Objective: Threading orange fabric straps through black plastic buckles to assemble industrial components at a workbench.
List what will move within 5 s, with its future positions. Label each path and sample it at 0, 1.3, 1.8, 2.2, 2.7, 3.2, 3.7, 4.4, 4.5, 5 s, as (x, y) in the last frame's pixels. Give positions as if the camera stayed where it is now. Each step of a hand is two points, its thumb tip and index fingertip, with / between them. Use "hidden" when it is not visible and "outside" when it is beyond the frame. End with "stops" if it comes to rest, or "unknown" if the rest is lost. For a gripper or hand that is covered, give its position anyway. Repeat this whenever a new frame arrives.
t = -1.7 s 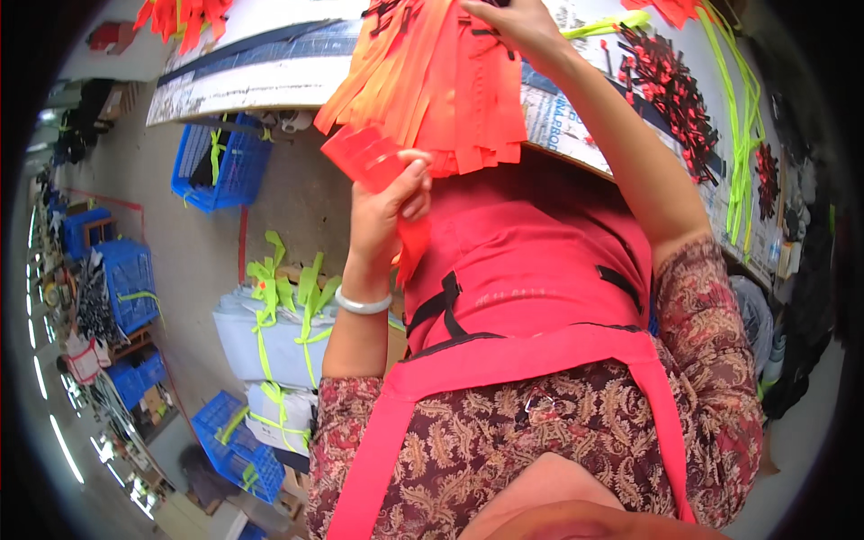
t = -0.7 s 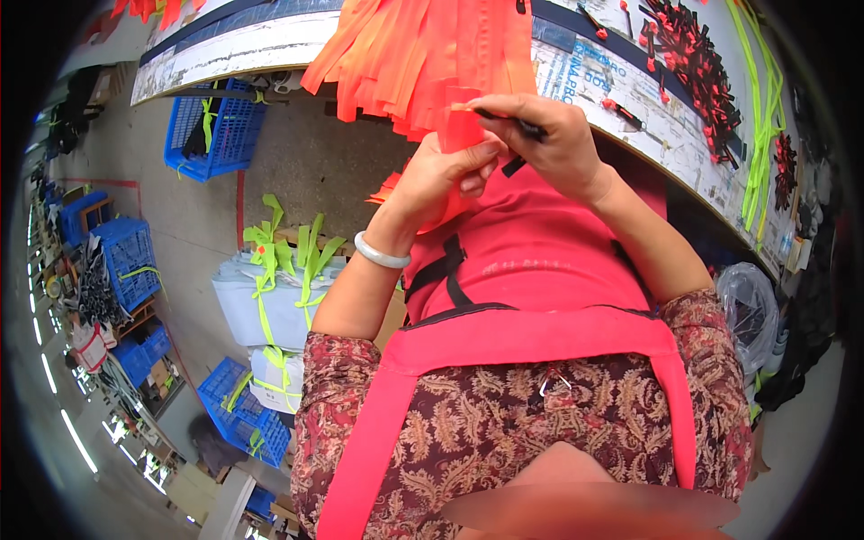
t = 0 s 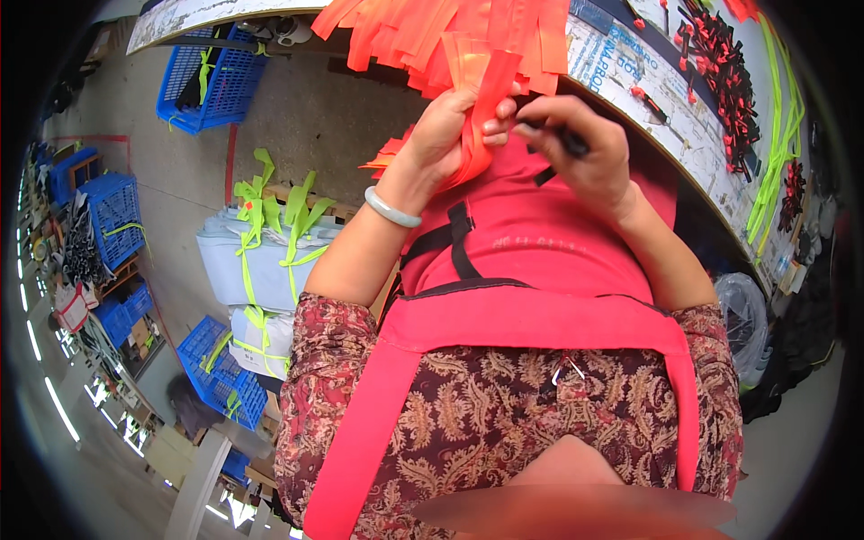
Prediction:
bundle of orange straps: (470, 101) (503, 106) (417, 70) (489, 97) (522, 136) (520, 136) (494, 114) (489, 111) (463, 122) (333, 97)
bunch of black pull tabs: (567, 140) (592, 89) (629, 100) (579, 133) (567, 127) (558, 117) (558, 120) (583, 102) (647, 101) (613, 159)
orange strap: (494, 89) (534, 93) (532, 116) (511, 144) (512, 143) (513, 142) (513, 141) (533, 106) (557, 99) (492, 127)
left hand: (485, 82)/(516, 91) (534, 125)/(540, 126) (437, 53)/(462, 52) (531, 121)/(529, 113) (534, 133)/(533, 114) (520, 126)/(521, 113) (518, 112)/(516, 114) (517, 136)/(503, 138) (490, 148)/(475, 147) (376, 83)/(382, 76)
right hand: (526, 133)/(524, 112) (564, 77)/(560, 72) (594, 91)/(594, 101) (546, 124)/(545, 116) (543, 123)/(537, 134) (533, 115)/(540, 138) (534, 116)/(538, 136) (564, 93)/(559, 103) (638, 77)/(632, 86) (592, 155)/(597, 153)

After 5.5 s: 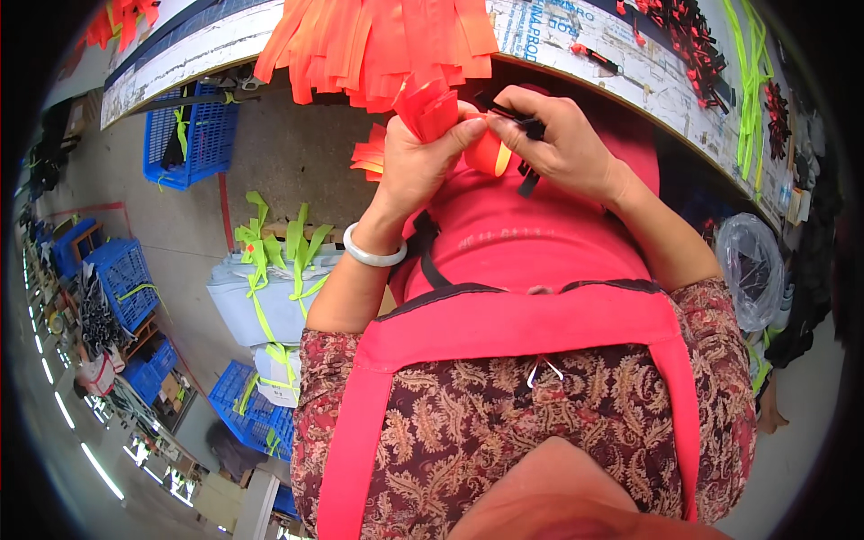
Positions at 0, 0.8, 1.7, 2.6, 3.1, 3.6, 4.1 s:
bundle of orange straps: (427, 113) (408, 97) (436, 108) (457, 120) (444, 115) (402, 119) (399, 103)
bunch of black pull tabs: (529, 130) (532, 117) (550, 108) (522, 161) (514, 160) (534, 123) (552, 108)
orange strap: (489, 155) (461, 147) (472, 158) (476, 170) (470, 164) (462, 152) (485, 135)
black pull tab with red slider: hidden (486, 109) (519, 133) hidden hidden (435, 132) (438, 124)
left hand: (479, 124)/(479, 120) (466, 108)/(467, 100) (484, 116)/(489, 109) (487, 131)/(493, 120) (481, 123)/(483, 111) (461, 119)/(463, 105) (470, 124)/(477, 105)
right hand: (494, 125)/(501, 121) (493, 122)/(496, 132) (518, 98)/(497, 102) (501, 133)/(500, 115) (513, 150)/(484, 116) (486, 129)/(482, 134) (498, 107)/(490, 96)

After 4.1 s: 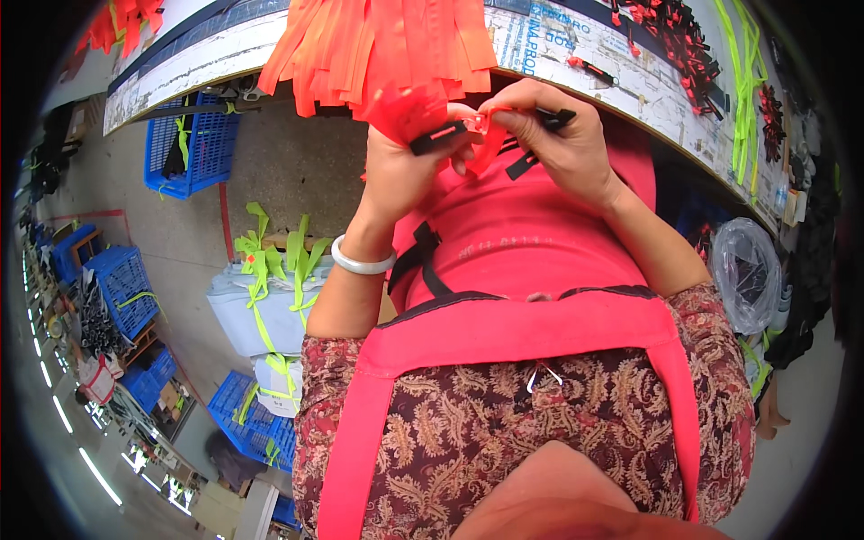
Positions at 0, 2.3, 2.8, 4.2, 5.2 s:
bundle of orange straps: (402, 116) (423, 148) (429, 154) (448, 152) (434, 136)
bunch of black pull tabs: (551, 121) (533, 147) (525, 163) (519, 155) (530, 143)
orange strap: (486, 148) (472, 167) (467, 171) hidden (470, 158)
black pull tab with red slider: (440, 138) (462, 120) (484, 144) (484, 170) (499, 158)
left hand: (472, 137)/(478, 119) (475, 148)/(473, 144) (471, 155)/(479, 147) (477, 147)/(478, 140) (473, 141)/(475, 131)
right hand: (499, 121)/(491, 110) (483, 145)/(481, 129) (480, 159)/(483, 142) (477, 150)/(484, 134) (487, 149)/(493, 131)

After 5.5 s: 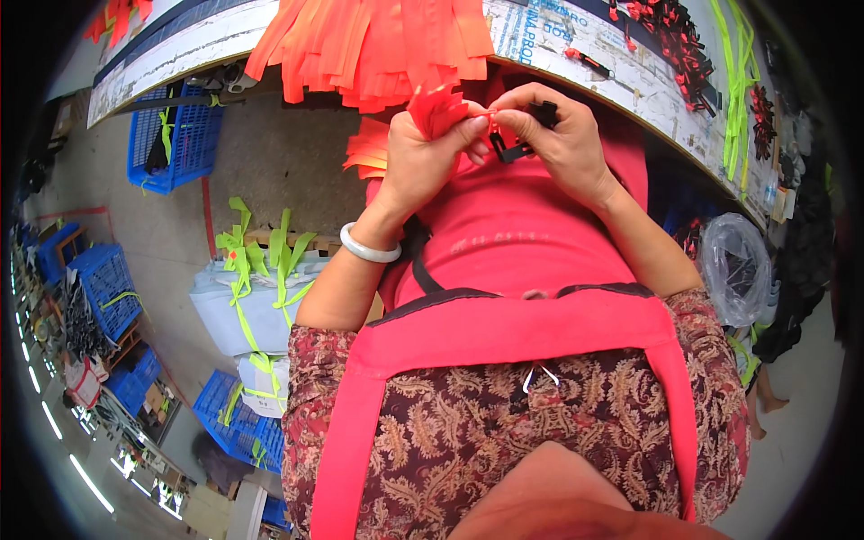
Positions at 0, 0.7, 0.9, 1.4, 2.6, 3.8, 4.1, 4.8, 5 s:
bundle of orange straps: (435, 113) (431, 146) (430, 145) (488, 84) (499, 116) (402, 113) (322, 121) (412, 66) (418, 69)
bunch of black pull tabs: (543, 116) (565, 84) (560, 76) (589, 108) (576, 89) (516, 124) outside (477, 147) (528, 81)
orange strap: (483, 135) (546, 133) (546, 134) (557, 107) (524, 97) (461, 76) (425, 9) outside outside
black pull tab with red slider: (498, 143) (541, 104) (532, 98) (536, 125) (534, 128) outside outside hidden hidden
left hand: (482, 119)/(486, 114) (533, 82)/(543, 80) (533, 80)/(543, 74) (548, 91)/(546, 87) (528, 133)/(523, 128) (423, 55)/(421, 46) (345, 82)/(353, 79) (451, 62)/(465, 64) (462, 77)/(470, 84)
right hand: (502, 117)/(503, 117) (543, 74)/(555, 78) (538, 65)/(551, 70) (559, 100)/(555, 100) (532, 82)/(537, 84) (486, 133)/(494, 125) outside (452, 170)/(449, 152) (487, 89)/(478, 80)

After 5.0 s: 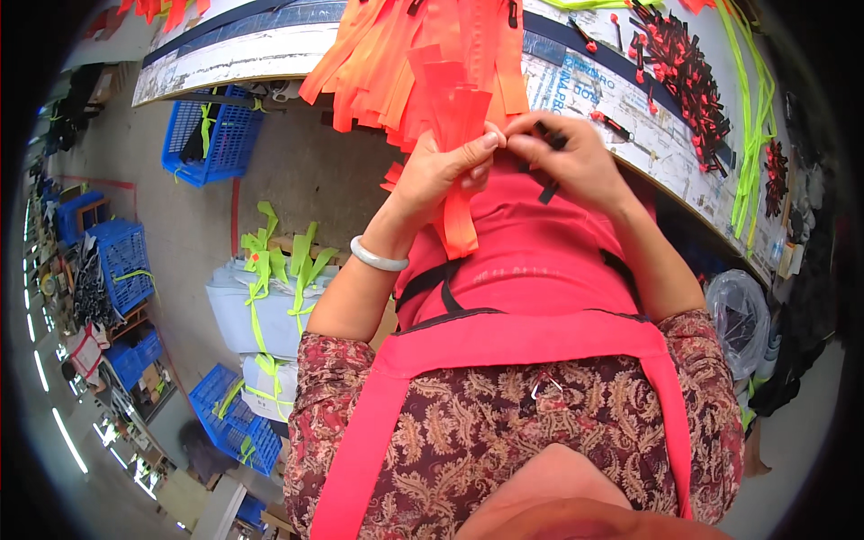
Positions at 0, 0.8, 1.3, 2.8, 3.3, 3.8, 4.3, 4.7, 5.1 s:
bundle of orange straps: (456, 124) (443, 123) (447, 127) (453, 149) (441, 111) (452, 128) (472, 132) (449, 121) (438, 117)
bunch of black pull tabs: (551, 143) (549, 129) (531, 159) (571, 122) (578, 118) (552, 140) (545, 145) (554, 147) (564, 146)
orange strap: hidden (486, 138) (470, 198) (454, 229) (472, 181) (484, 201) (479, 203) (477, 193) (481, 188)
black pull tab with red slider: hidden hidden hidden (502, 179) (546, 133) (523, 162) (506, 134) (516, 158) (505, 177)
left hand: (494, 136)/(500, 142) (488, 126)/(486, 120) (489, 149)/(491, 146) (497, 187)/(490, 180) (490, 137)/(497, 125) (499, 146)/(507, 135) (499, 147)/(506, 145) (502, 142)/(503, 129) (487, 145)/(490, 141)
right hand: (514, 148)/(508, 137) (515, 125)/(509, 126) (503, 157)/(505, 150) (548, 106)/(545, 130) (564, 104)/(539, 117) (526, 132)/(515, 137) (513, 136)/(513, 141) (529, 146)/(521, 155) (529, 148)/(523, 147)

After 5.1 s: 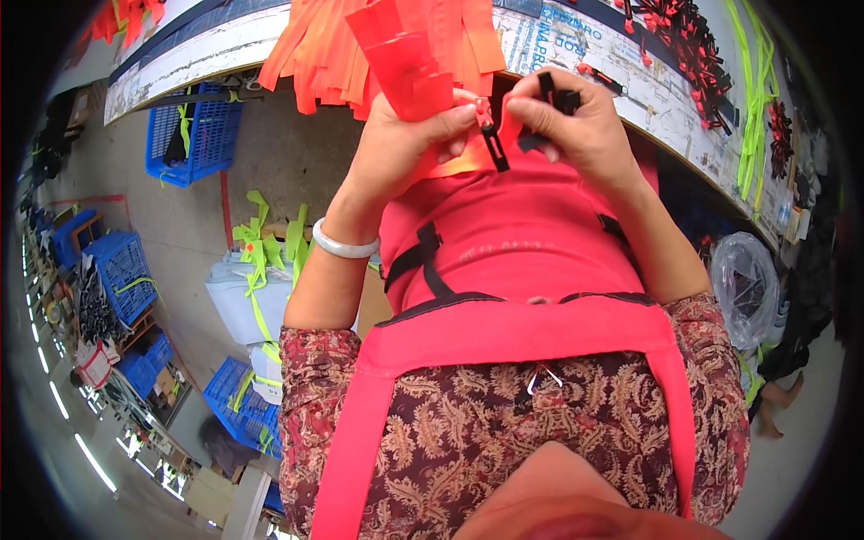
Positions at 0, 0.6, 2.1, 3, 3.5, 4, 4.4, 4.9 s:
bundle of orange straps: (412, 81) (421, 101) (439, 104) (463, 119) (447, 109) (449, 150) (445, 152) (501, 98)
bunch of black pull tabs: (556, 103) (540, 123) (539, 119) (528, 140) (543, 133) (587, 93) (574, 92) (603, 121)
orange strap: (467, 154) (467, 162) (475, 162) (470, 169) (473, 165) (560, 144) (549, 144) (556, 148)
black pull tab with red slider: (493, 140) (485, 165) (497, 153) (479, 163) (494, 153) (550, 113) (541, 110) (540, 150)
left hand: (470, 107)/(473, 102) (474, 130)/(478, 127) (485, 134)/(485, 127) (485, 130)/(493, 120) (489, 131)/(493, 121) (549, 100)/(564, 99) (547, 103)/(555, 98) (552, 112)/(550, 103)
right hand: (517, 107)/(510, 106) (501, 144)/(505, 146) (503, 120)/(500, 117) (490, 141)/(494, 121) (508, 138)/(511, 125) (568, 89)/(570, 92) (555, 84)/(565, 85) (572, 116)/(570, 118)

